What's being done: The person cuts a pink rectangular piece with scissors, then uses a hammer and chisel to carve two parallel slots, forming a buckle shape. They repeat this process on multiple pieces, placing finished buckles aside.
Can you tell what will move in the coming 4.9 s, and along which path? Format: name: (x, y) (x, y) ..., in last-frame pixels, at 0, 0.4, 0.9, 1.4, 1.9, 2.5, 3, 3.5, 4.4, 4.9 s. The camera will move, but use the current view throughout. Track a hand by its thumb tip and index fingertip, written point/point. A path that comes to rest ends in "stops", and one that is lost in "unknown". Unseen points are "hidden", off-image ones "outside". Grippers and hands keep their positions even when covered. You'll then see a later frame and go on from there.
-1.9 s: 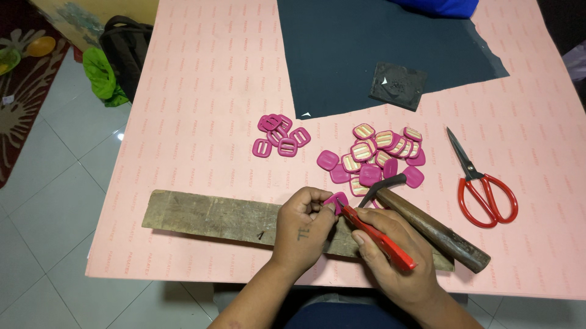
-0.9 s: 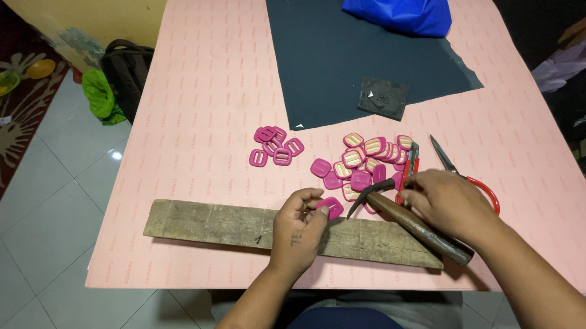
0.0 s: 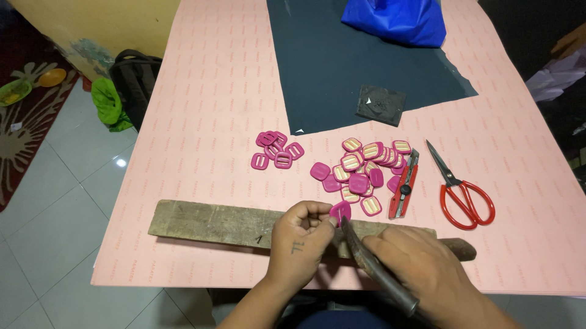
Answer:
wooden-handled hammer: (403, 256) (406, 256) (411, 268) (402, 273) (396, 274) (402, 270) (404, 277) (401, 284) (387, 222) (380, 226)
pink buckle piece: (340, 214) (341, 217) (351, 249) (330, 226) (361, 254) (347, 235) (359, 256) (336, 227) (331, 233) (330, 236)
left hand: (334, 219)/(334, 211) (334, 229)/(337, 225) (337, 248)/(337, 247) (322, 234)/(324, 220) (351, 259)/(356, 252) (338, 242)/(336, 238) (344, 256)/(347, 257) (328, 243)/(328, 239) (329, 250)/(326, 244) (341, 253)/(326, 231)
right hand: (368, 275)/(365, 246) (365, 272)/(360, 250) (358, 287)/(381, 270) (366, 265)/(383, 259) (364, 276)/(371, 258) (357, 285)/(362, 264) (356, 284)/(371, 275) (365, 294)/(379, 283) (353, 220)/(356, 210) (348, 232)/(354, 220)

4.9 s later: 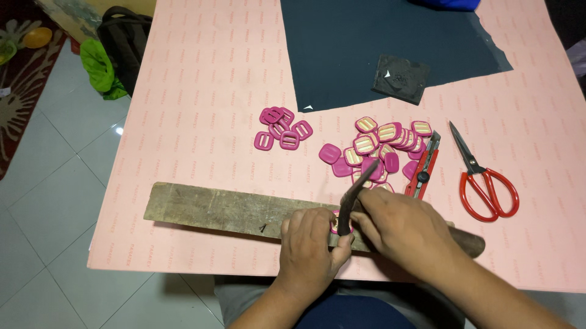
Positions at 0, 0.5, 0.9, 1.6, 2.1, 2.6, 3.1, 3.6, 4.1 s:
wooden-handled hammer: (394, 217) (404, 239) (417, 238) (411, 236) (399, 219) (393, 226) (393, 228) (396, 232) (429, 252)
left hand: (348, 239)/(333, 217) (349, 240)/(333, 211) (355, 236)/(333, 205) (348, 242)/(338, 223) (329, 231)/(330, 210) (329, 228)/(327, 215) (322, 231)/(324, 203) (320, 236)/(323, 203) (324, 222)/(326, 208)
right hand: (356, 218)/(363, 206) (362, 238)/(366, 217) (375, 233)/(378, 214) (387, 236)/(384, 217) (377, 220)/(379, 206) (359, 226)/(356, 207) (366, 238)/(362, 218) (372, 240)/(364, 218) (403, 258)/(408, 237)

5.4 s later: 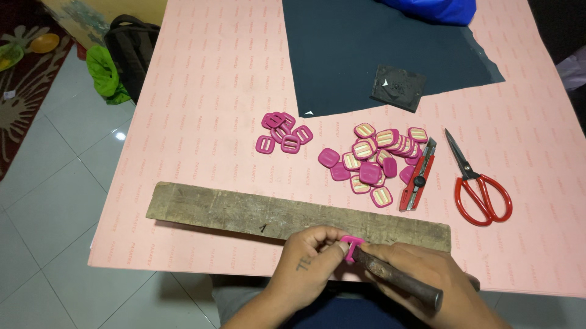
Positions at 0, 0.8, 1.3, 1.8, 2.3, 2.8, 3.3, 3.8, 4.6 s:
wooden-handled hammer: (417, 279) (409, 275) (418, 282) (419, 250) (405, 241) (401, 225) (406, 245) (390, 227) (410, 232)
pink buckle piece: (351, 248) (353, 232) (360, 247) (341, 226) (340, 227) (342, 227) (341, 227) (340, 233) (338, 225)
left hand: (345, 245)/(354, 242) (341, 233)/(346, 227) (348, 246)/(355, 242) (336, 245)/(339, 231) (334, 252)/(338, 235) (336, 249)/(339, 233) (337, 250)/(340, 233) (337, 251)/(340, 236) (340, 241)/(332, 223)
right hand: (374, 283)/(361, 246) (374, 281)/(369, 249) (377, 278)/(373, 255) (405, 259)/(415, 242) (367, 240)/(364, 217) (363, 225)/(363, 205) (368, 245)/(367, 222) (354, 231)/(352, 208) (391, 234)/(401, 215)

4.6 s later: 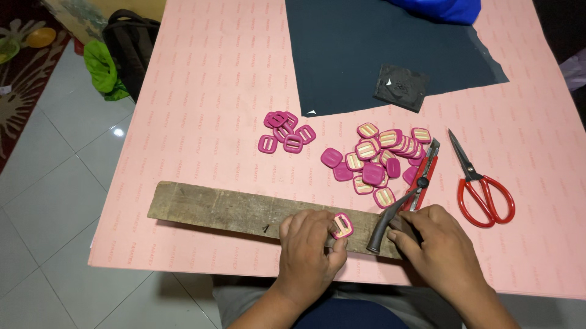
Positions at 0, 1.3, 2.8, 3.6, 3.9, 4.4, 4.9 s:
wooden-handled hammer: (412, 232) (412, 237) (414, 275) (420, 276) (414, 274) (405, 296) (416, 237)
pink buckle piece: (341, 226) (319, 207) (343, 239) (352, 242) (351, 250) (347, 229) (343, 226)
left hand: (342, 242)/(334, 223) (318, 212)/(320, 198) (342, 245)/(349, 235) (340, 239)/(350, 232) (342, 243)/(349, 236) (336, 229)/(338, 220) (334, 249)/(336, 236)
right hand: (393, 235)/(403, 215) (396, 252)/(408, 215) (364, 269)/(368, 252) (370, 275)/(379, 257) (368, 277)/(369, 260) (376, 285)/(378, 276) (384, 238)/(385, 219)

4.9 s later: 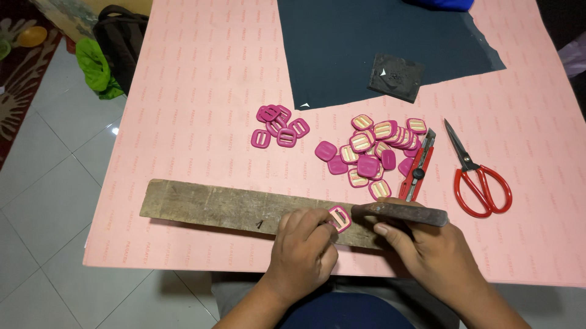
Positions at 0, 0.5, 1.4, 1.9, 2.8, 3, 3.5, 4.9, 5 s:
wooden-handled hammer: (412, 228) (399, 221) (399, 230) (409, 237) (421, 236) (425, 237) (428, 236) (459, 164) (478, 153)
pink buckle piece: (339, 219) (337, 217) (338, 219) (338, 219) (322, 201) (293, 154) (291, 133) (290, 141) (290, 141)
pink buckle piece: (325, 151) (325, 151) (325, 151) (325, 151) (325, 151) (325, 151) (325, 151) (322, 200) (321, 199)
left hand: (330, 242)/(332, 230) (335, 236)/(328, 228) (329, 234)/(328, 228) (335, 236)/(329, 229) (318, 203)/(321, 192) (290, 148)/(291, 139) (292, 135)/(293, 123) (321, 204)/(323, 185) (319, 203)/(321, 186)
right hand: (380, 230)/(381, 211) (361, 236)/(348, 212) (361, 241)/(350, 216) (376, 249)/(367, 215) (373, 238)/(374, 209) (373, 236)/(374, 208) (373, 237)/(374, 208) (439, 168)/(457, 155) (456, 155)/(476, 146)

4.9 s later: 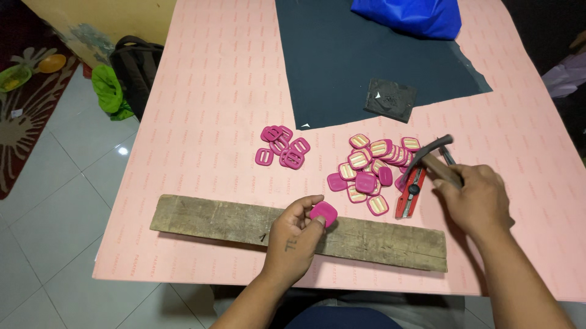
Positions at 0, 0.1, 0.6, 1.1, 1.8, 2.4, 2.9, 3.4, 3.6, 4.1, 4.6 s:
wooden-handled hammer: (451, 179) (469, 170) (484, 170) (490, 179) stops
red-handled scissors: (451, 163) (451, 163) (451, 163) (460, 193) (388, 271) (375, 273) (372, 272) (366, 268) (367, 267) (367, 257) (365, 253)
pink buckle piece: (322, 215) (322, 215) (315, 216) (316, 216) (328, 206) (333, 212) (332, 213) (333, 215) (337, 219) stops
left hand: (322, 219)/(323, 201) (320, 218)/(322, 202) (315, 220)/(318, 203) (313, 218)/(309, 204) (321, 207)/(321, 198) (324, 212)/(325, 204) (324, 213)/(324, 205) (327, 216)/(326, 214) (332, 221)/(331, 218) (335, 222)/(334, 221) (336, 225)/(338, 225)
right hand: (436, 184)/(453, 171) (452, 172)/(471, 163) (461, 186)/(478, 178) (469, 217)/(478, 209) (402, 289)/(376, 275) (407, 287)/(371, 279) (386, 286)/(371, 288) (372, 289)/(365, 288) (378, 288)/(364, 285) (373, 271)/(364, 283) (373, 267)/(363, 283)

